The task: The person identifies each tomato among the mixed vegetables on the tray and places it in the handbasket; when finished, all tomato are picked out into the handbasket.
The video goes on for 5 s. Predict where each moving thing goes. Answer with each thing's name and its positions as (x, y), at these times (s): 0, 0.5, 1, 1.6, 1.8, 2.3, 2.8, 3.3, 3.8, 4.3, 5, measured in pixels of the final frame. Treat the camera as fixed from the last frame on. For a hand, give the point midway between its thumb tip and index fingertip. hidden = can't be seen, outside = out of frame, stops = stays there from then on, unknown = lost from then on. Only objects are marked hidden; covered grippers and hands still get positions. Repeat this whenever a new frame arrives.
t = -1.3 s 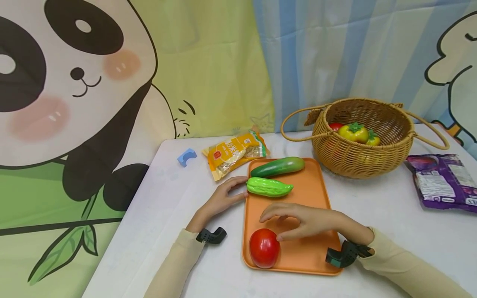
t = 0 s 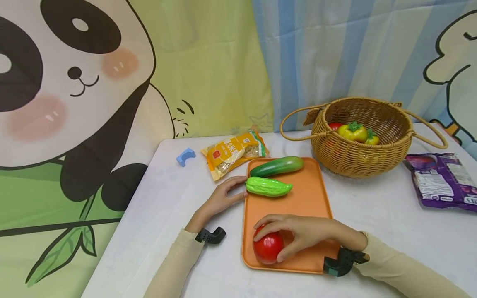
red tomato: (268, 245) (271, 236) (276, 222) (292, 195) (296, 190) (309, 173) (326, 155) (343, 139) (353, 129) (360, 126) (358, 129)
right hand: (266, 252) (269, 242) (274, 229) (291, 202) (296, 196) (310, 179) (327, 160) (341, 142) (355, 130) (358, 124) (356, 128)

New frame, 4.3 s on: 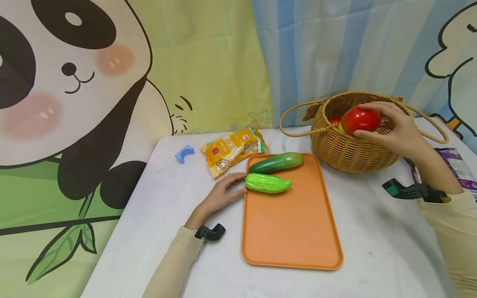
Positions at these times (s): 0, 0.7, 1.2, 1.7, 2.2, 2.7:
red tomato: (361, 122) (358, 125) (356, 128) (354, 130) stops
right hand: (359, 120) (357, 124) (357, 126) (356, 128) (354, 131) (353, 133)

